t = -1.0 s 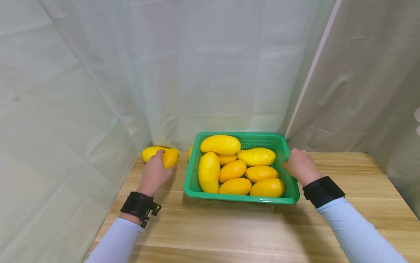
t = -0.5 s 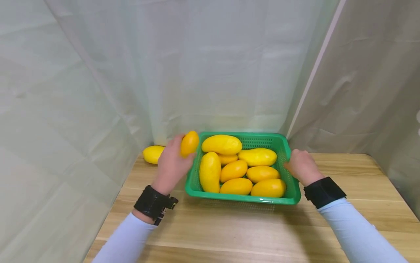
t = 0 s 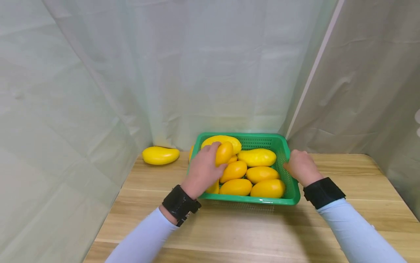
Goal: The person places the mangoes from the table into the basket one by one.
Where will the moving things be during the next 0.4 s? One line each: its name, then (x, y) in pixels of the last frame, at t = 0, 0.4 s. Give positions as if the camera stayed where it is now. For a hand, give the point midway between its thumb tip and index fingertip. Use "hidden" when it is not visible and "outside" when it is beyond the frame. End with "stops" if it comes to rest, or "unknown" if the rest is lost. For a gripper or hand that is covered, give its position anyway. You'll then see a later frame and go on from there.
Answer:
small orange-yellow mango: (223, 153) (234, 162)
left hand: (216, 154) (227, 162)

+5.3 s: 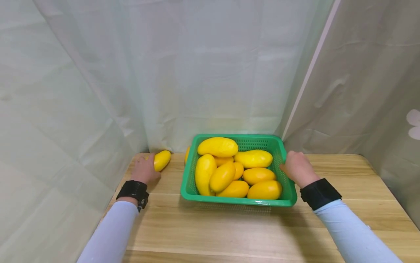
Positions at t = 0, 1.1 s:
large long yellow mango: (159, 162) (164, 154)
left hand: (149, 164) (156, 155)

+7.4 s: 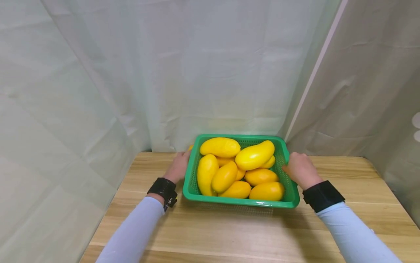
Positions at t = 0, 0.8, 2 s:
small orange-yellow mango: hidden (185, 159) (176, 149)

